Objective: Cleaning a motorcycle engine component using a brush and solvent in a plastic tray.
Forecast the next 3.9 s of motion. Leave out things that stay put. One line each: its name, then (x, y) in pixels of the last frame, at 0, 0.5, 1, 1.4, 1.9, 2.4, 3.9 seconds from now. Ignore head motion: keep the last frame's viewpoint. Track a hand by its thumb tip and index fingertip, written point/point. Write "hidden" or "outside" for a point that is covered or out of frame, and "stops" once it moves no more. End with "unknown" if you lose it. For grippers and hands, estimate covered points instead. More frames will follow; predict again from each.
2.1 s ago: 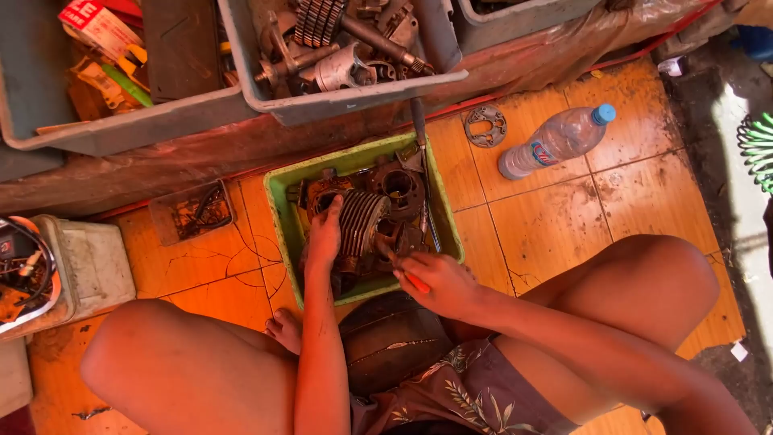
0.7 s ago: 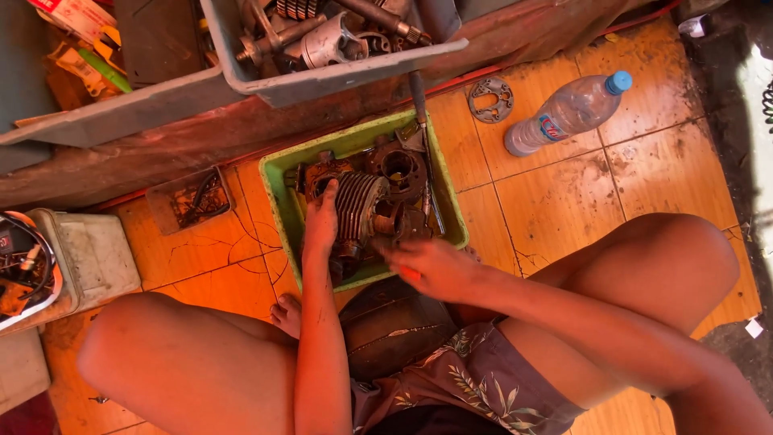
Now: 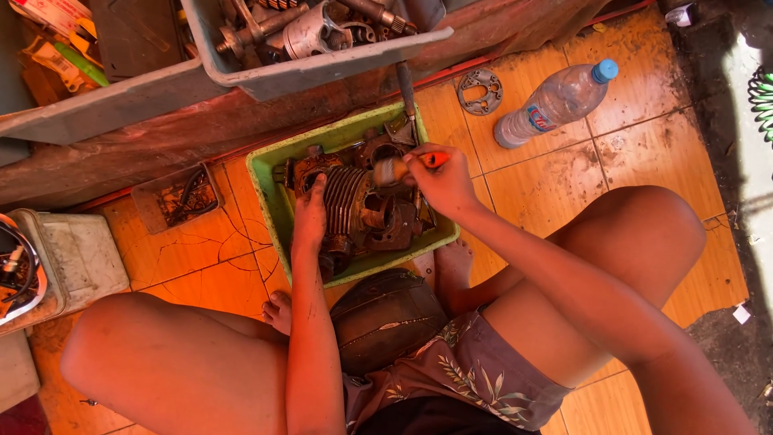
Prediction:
paintbrush with orange-red handle: (408, 167) (395, 173) (390, 183) (394, 181) (412, 175) (410, 154) (416, 195)
right hand: (404, 157)/(401, 162) (389, 176)/(389, 172) (382, 188)/(382, 184) (399, 180)/(394, 177) (411, 183)/(405, 172) (419, 145)/(414, 136) (413, 200)/(409, 197)

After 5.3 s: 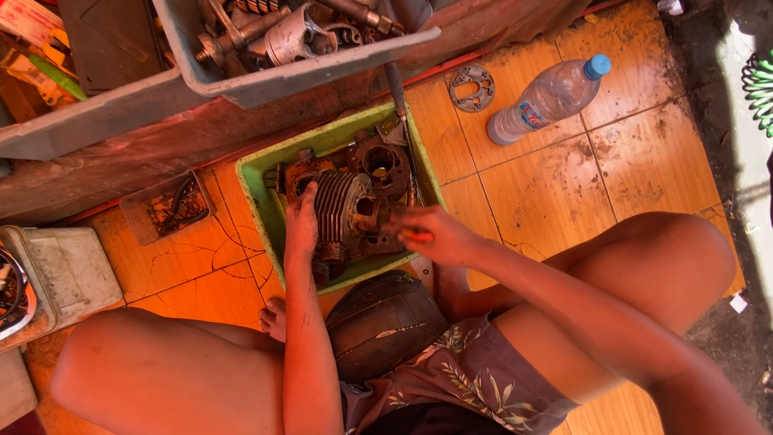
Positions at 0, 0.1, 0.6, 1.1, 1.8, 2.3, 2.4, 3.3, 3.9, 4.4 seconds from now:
paintbrush with orange-red handle: (400, 227) (400, 221) (402, 224) (402, 223) (409, 200) (407, 213) (410, 212) (403, 199) (403, 217) (386, 223)
right hand: (400, 240)/(389, 237) (404, 233)/(394, 227) (404, 234)/(392, 229) (405, 239)/(397, 223) (400, 203)/(399, 202) (423, 196)/(415, 205) (417, 205)/(414, 207) (412, 202)/(426, 192) (419, 199)/(440, 216) (402, 224)/(401, 244)

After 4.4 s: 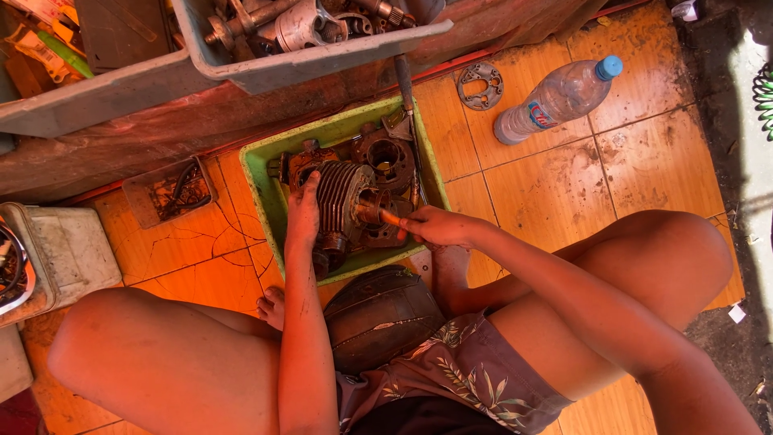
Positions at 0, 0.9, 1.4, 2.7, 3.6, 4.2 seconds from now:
paintbrush with orange-red handle: (389, 217) (383, 218) (396, 208) (408, 227) (399, 253) (385, 244)
right hand: (405, 219)/(403, 240) (397, 230)/(399, 229) (404, 219)/(406, 206) (424, 231)/(419, 226) (414, 265)/(403, 251) (401, 258)/(391, 248)

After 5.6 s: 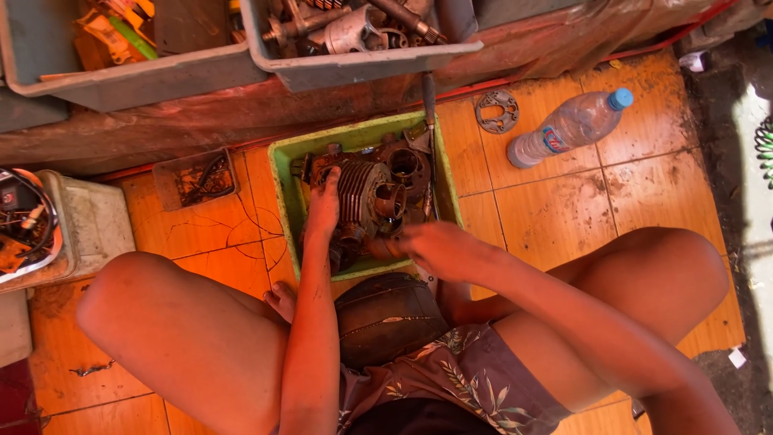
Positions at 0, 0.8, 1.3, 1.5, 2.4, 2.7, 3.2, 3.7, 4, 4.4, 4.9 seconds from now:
finned metal engine cylinder: (360, 195) (363, 191) (366, 196) (368, 194) (364, 193) (365, 187) (384, 184) (362, 184) (358, 182) (360, 181) (363, 177)
paintbrush with orange-red handle: (396, 247) (397, 231) (390, 219) (401, 240) (401, 212) (400, 222) (454, 179) (469, 186) (449, 186) (399, 210) (398, 210)
left hand: (339, 169)/(332, 183) (338, 168)/(338, 177) (343, 170)/(345, 179) (343, 168)/(346, 173) (340, 175)/(353, 195) (345, 166)/(346, 189) (373, 169)/(356, 187) (348, 166)/(333, 185) (346, 169)/(328, 185) (347, 169)/(329, 183) (355, 160)/(336, 175)
right hand: (416, 254)/(400, 254) (416, 239)/(411, 240) (411, 230)/(406, 231) (421, 237)/(417, 237) (431, 228)/(419, 229) (435, 234)/(422, 236) (482, 195)/(475, 173) (490, 199)/(483, 178) (467, 202)/(461, 183) (417, 223)/(406, 214) (415, 219)/(407, 210)

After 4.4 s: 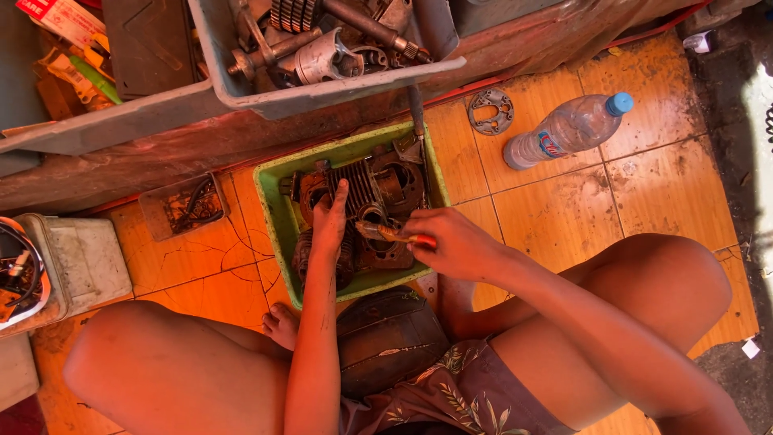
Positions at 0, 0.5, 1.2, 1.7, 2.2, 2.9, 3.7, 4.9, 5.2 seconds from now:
paintbrush with orange-red handle: (394, 234) (392, 237) (396, 214) (390, 246) (379, 266) (391, 230) (386, 291) (393, 216) (396, 191)
right hand: (413, 248)/(401, 238) (410, 246)/(402, 236) (399, 235)/(400, 229) (398, 264)/(398, 266) (386, 286)/(389, 282) (405, 250)/(405, 258) (388, 305)/(385, 306) (399, 213)/(399, 213) (395, 190)/(395, 178)

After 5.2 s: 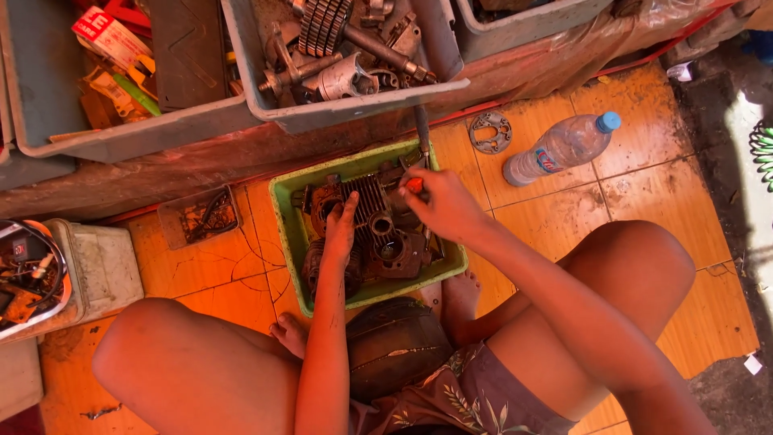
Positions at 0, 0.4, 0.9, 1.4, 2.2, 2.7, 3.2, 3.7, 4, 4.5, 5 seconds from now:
paintbrush with orange-red handle: (406, 193) (396, 195) (385, 190) (376, 180) (389, 169) (372, 188) (357, 211) (348, 186) (347, 189) (351, 184) (356, 167)
left hand: (355, 193)/(339, 202) (353, 193)/(337, 203) (328, 192)/(330, 196) (331, 194)/(333, 194) (336, 202)/(333, 199) (329, 201)/(330, 199) (316, 204)/(331, 205) (318, 204)/(327, 208) (324, 208)/(326, 206) (323, 201)/(331, 206) (334, 219)/(331, 208)
right hand: (405, 192)/(404, 181) (406, 197)/(396, 189) (391, 187)/(386, 183) (383, 170)/(375, 169) (396, 146)/(396, 152) (374, 171)/(374, 172) (344, 197)/(353, 202) (345, 184)/(334, 173) (338, 197)/(330, 192) (341, 182)/(342, 167) (348, 159)/(352, 159)

